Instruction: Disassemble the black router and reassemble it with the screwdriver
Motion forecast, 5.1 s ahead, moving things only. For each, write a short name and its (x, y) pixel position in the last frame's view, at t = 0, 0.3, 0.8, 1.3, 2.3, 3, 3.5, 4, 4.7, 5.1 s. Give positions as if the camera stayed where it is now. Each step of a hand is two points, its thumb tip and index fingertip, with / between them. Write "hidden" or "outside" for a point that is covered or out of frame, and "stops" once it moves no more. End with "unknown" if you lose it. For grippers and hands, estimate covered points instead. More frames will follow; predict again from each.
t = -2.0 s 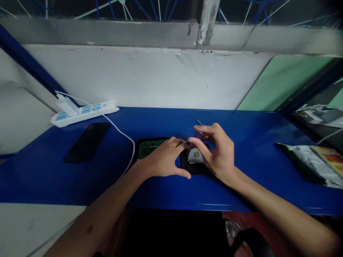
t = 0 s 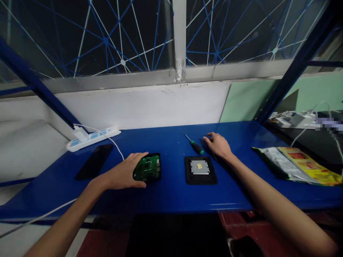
green circuit board: (147, 168) (161, 173) (173, 169) (172, 169) (172, 168) (172, 168) (172, 164) (171, 160) stops
black router shell: (150, 166) (163, 171) (174, 167) (172, 170) (172, 182) stops
left hand: (146, 186)/(150, 154) (160, 191)/(162, 156) (174, 188)/(174, 152) (169, 190)/(170, 154) (169, 190)/(170, 154) (169, 189)/(170, 153) (169, 184)/(168, 147) (168, 179)/(164, 144) (168, 175)/(164, 143) (169, 176)/(165, 144)
right hand: (205, 137)/(207, 136) (206, 136)/(208, 135) (206, 135)/(209, 133) (185, 179)/(182, 161) (186, 188)/(184, 166) (187, 173)/(179, 159) (187, 171)/(182, 149) (184, 181)/(179, 144) (182, 176)/(179, 140) (183, 176)/(179, 141)

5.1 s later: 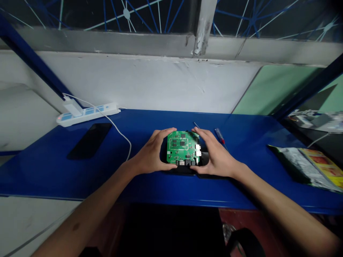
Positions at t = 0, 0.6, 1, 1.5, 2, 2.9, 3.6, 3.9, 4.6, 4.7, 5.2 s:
green circuit board: (183, 148) (190, 147) (190, 146) (182, 143) (181, 147) (181, 148) (187, 147) (191, 147) (182, 145) (182, 145) (181, 149)
left hand: (176, 166)/(176, 130) (188, 165)/(198, 131) (189, 170)/(186, 121) (180, 165)/(167, 119) (173, 163)/(173, 129) (173, 164)/(175, 133) (186, 165)/(195, 130) (189, 171)/(186, 123) (182, 167)/(171, 122) (180, 166)/(169, 121) (172, 168)/(168, 126)
right hand: (192, 169)/(194, 129) (191, 168)/(199, 126) (188, 178)/(202, 123) (189, 168)/(205, 120) (191, 167)/(199, 124) (191, 169)/(199, 125) (192, 172)/(209, 122) (190, 178)/(204, 123) (189, 169)/(199, 123) (189, 168)/(199, 123) (190, 170)/(194, 128)

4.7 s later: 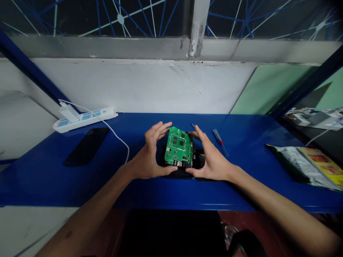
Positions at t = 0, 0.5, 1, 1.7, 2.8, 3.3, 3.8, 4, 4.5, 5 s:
green circuit board: (179, 148) (176, 153) (174, 154) (174, 157) (177, 160) (176, 162) (177, 162) (177, 162) (177, 164) (173, 169)
left hand: (177, 170)/(165, 125) (170, 171)/(164, 129) (169, 173)/(164, 131) (168, 177)/(165, 136) (168, 182)/(171, 138) (169, 183)/(171, 143) (168, 183)/(171, 146) (168, 184)/(171, 146) (168, 183)/(171, 157) (168, 183)/(172, 158)
right hand: (187, 171)/(195, 125) (188, 173)/(191, 130) (189, 175)/(190, 131) (194, 166)/(188, 135) (195, 168)/(190, 135) (195, 170)/(189, 136) (194, 169)/(186, 140) (193, 169)/(186, 140) (193, 169)/(185, 144) (208, 147)/(207, 123)

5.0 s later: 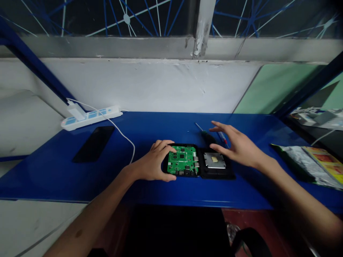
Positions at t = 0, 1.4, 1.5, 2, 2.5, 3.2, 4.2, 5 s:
black router cover with label and metal plate: (216, 163) (213, 156) (206, 152) (186, 147) (189, 142) (187, 143) (192, 145) (191, 139)
left hand: (173, 180)/(176, 155) (175, 186)/(176, 156) (175, 187)/(177, 154) (180, 174)/(172, 127) (183, 164)/(186, 119) (181, 163)/(181, 126) (190, 167)/(200, 123) (192, 164)/(182, 110)
right hand: (213, 145)/(212, 122) (226, 173)/(222, 131) (217, 169)/(216, 125) (195, 167)/(196, 125) (194, 163)/(200, 121) (195, 165)/(201, 122) (197, 176)/(210, 123) (192, 164)/(209, 119)

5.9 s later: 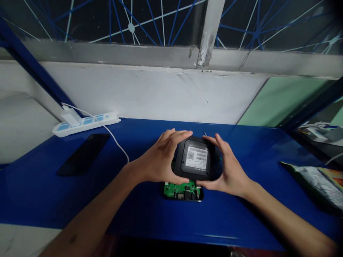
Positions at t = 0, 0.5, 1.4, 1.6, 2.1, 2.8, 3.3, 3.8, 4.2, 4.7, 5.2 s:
black router cover with label and metal plate: (196, 158) (197, 157) (186, 177) (185, 177) (183, 177) (182, 178) (182, 178) (183, 182) (184, 185) stops
screwdriver with clear and red handle: (232, 155) (232, 155) (232, 155) (232, 155) (232, 155) (232, 155) (232, 155) (231, 153) (240, 141) (210, 142) (209, 141)
left hand: (185, 181)/(193, 134) (185, 180)/(192, 136) (175, 203)/(180, 156) (175, 204)/(181, 157) (177, 201)/(179, 158) (177, 202)/(176, 162) (175, 198)/(178, 164) (176, 210)/(179, 165) (176, 214)/(182, 166) (175, 219)/(184, 166) (174, 215)/(182, 166)
right hand: (199, 182)/(217, 134) (202, 182)/(220, 132) (195, 206)/(197, 147) (193, 205)/(195, 147) (192, 210)/(193, 150) (188, 211)/(189, 155) (200, 168)/(202, 144) (221, 145)/(224, 139) (242, 126)/(240, 122) (216, 139)/(223, 137) (221, 137)/(227, 135)

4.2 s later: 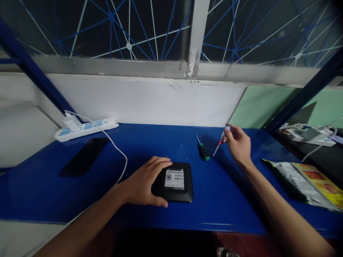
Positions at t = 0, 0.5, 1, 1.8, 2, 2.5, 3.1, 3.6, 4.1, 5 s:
screwdriver with clear and red handle: (221, 141) (196, 142) (195, 141) (194, 152) (194, 152) (198, 148) (196, 150) (196, 150) (197, 149) (189, 167)
right hand: (224, 128)/(225, 124) (203, 140)/(210, 138) (207, 138)/(213, 137) (206, 141)/(208, 137) (206, 141)/(208, 138) (208, 139)/(213, 135) (205, 140)/(210, 137) (205, 141)/(209, 137) (207, 140)/(211, 136) (199, 151)/(199, 148)

